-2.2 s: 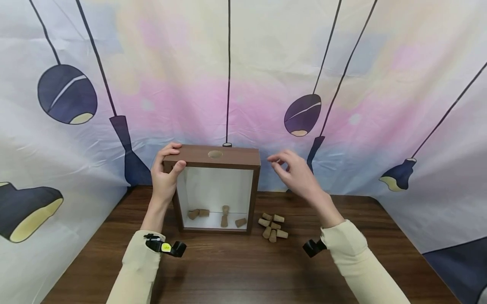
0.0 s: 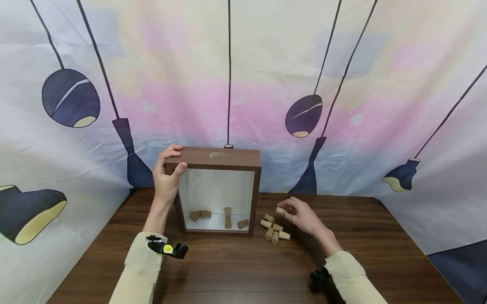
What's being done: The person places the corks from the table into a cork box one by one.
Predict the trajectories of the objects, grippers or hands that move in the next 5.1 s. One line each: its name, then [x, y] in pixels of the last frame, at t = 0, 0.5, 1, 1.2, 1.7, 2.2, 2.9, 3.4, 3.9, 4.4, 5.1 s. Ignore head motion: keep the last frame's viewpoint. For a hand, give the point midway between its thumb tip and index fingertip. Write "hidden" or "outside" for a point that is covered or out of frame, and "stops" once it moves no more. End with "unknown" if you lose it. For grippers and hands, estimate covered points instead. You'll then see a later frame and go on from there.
pale cork: [281, 211] [281, 196] [282, 183] [281, 174] [273, 161] [248, 158] [229, 158] [227, 154] [221, 155] [221, 182] [223, 217]
right hand: [274, 210] [274, 195] [276, 183] [276, 175] [267, 164] [243, 161] [223, 157] [221, 155] [215, 154] [230, 158] [261, 185]

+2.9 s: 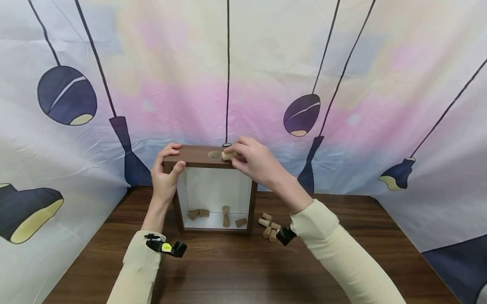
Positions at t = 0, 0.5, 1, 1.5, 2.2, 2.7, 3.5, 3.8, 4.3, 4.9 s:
pale cork: [228, 156] [226, 153] [219, 154] [220, 179] [221, 216] stops
pale cork: [282, 234] [282, 234] [282, 234] [282, 234] [282, 234] [282, 234] [282, 234] [282, 233] [283, 229] [280, 215]
right hand: [222, 156] [219, 153] [214, 152] [229, 157] [260, 184] [264, 209] [273, 227] [273, 230] [275, 228] [274, 213]

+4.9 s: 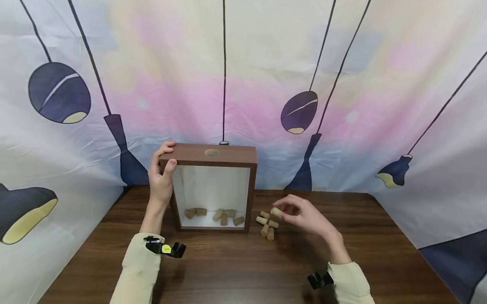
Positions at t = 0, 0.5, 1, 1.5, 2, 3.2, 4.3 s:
pale cork: [277, 213] [271, 188] [261, 166] [234, 147] [218, 143] hidden [209, 220]
right hand: [271, 211] [266, 188] [257, 166] [230, 147] [212, 143] [215, 143] [269, 175]

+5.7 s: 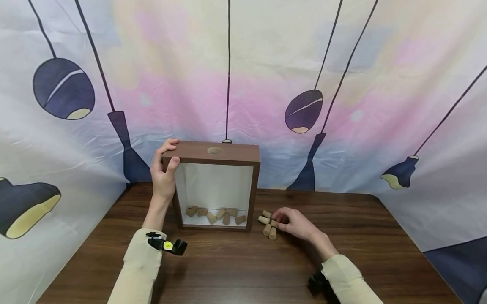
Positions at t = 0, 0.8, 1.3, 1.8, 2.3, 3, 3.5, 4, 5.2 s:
brown cork: [275, 224] [278, 211] [277, 195] [276, 171] [269, 148] [234, 136] [220, 140] [216, 145] [241, 210]
right hand: [269, 222] [271, 209] [271, 194] [271, 170] [265, 148] [229, 137] [214, 140] [210, 145] [255, 159]

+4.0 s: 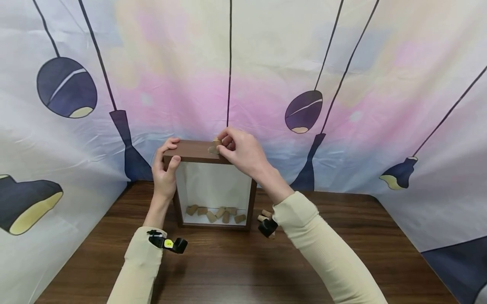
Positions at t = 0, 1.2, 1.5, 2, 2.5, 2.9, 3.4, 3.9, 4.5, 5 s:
brown cork: [217, 144] [241, 209] stops
brown cork: [272, 233] [272, 233] [272, 233] [272, 233] [272, 233] [272, 233] [273, 225] [272, 203] [270, 175] [256, 158]
right hand: [211, 144] [255, 159] [259, 178] [261, 208] [262, 226] [263, 234] [265, 225] [265, 204] [263, 177] [249, 161]

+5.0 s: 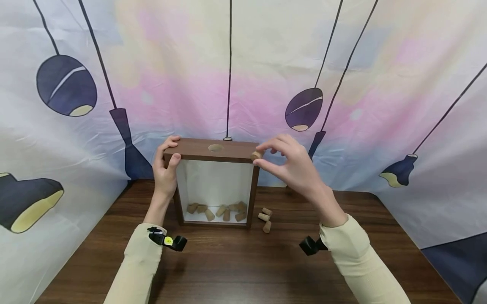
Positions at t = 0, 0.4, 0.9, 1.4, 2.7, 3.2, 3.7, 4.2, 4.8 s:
brown cork: [256, 155] [239, 146] [226, 140] [219, 142] [194, 216] stops
right hand: [250, 158] [231, 148] [215, 143] [209, 142] [232, 171] [244, 197] [252, 216] [258, 227] [260, 228]

